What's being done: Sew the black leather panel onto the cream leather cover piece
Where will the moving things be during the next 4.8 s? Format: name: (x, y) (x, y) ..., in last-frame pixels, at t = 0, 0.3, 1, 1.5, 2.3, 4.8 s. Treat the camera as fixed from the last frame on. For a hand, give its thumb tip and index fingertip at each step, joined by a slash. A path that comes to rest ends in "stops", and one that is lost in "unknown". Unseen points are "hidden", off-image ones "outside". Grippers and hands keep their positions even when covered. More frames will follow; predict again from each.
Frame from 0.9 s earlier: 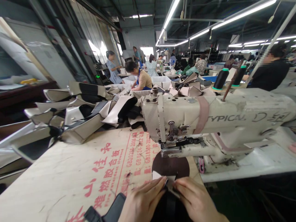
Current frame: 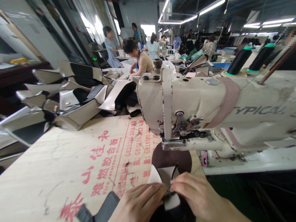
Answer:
black and cream leather cover piece: (169, 204) (169, 204) (168, 207) (168, 212) (171, 214) hidden
right hand: (181, 192)/(172, 192) (182, 201)/(171, 198) (180, 201)/(170, 200) (174, 211)/(170, 203) (172, 190)/(178, 197) unknown

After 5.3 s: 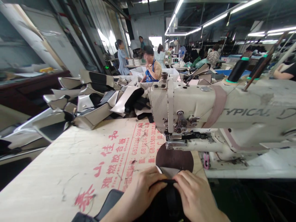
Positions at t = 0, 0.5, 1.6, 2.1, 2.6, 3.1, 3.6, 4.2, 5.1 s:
black and cream leather cover piece: (166, 200) (158, 208) (142, 155) (121, 155) (122, 145) (125, 144) (125, 143) stops
left hand: (165, 183)/(170, 184) (152, 180)/(154, 187) unknown
right hand: (178, 182)/(173, 184) (175, 180)/(170, 182) (165, 141)/(161, 143) unknown

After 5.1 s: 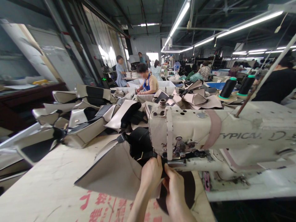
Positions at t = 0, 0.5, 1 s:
right hand: (165, 164)/(163, 167) (169, 165)/(166, 172) (269, 179)/(268, 163)

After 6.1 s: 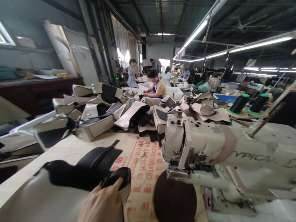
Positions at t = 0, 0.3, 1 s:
black and cream leather cover piece: (76, 188) (88, 193) (49, 218)
left hand: (112, 194)/(120, 181) (115, 203)/(121, 188) outside/(108, 202)

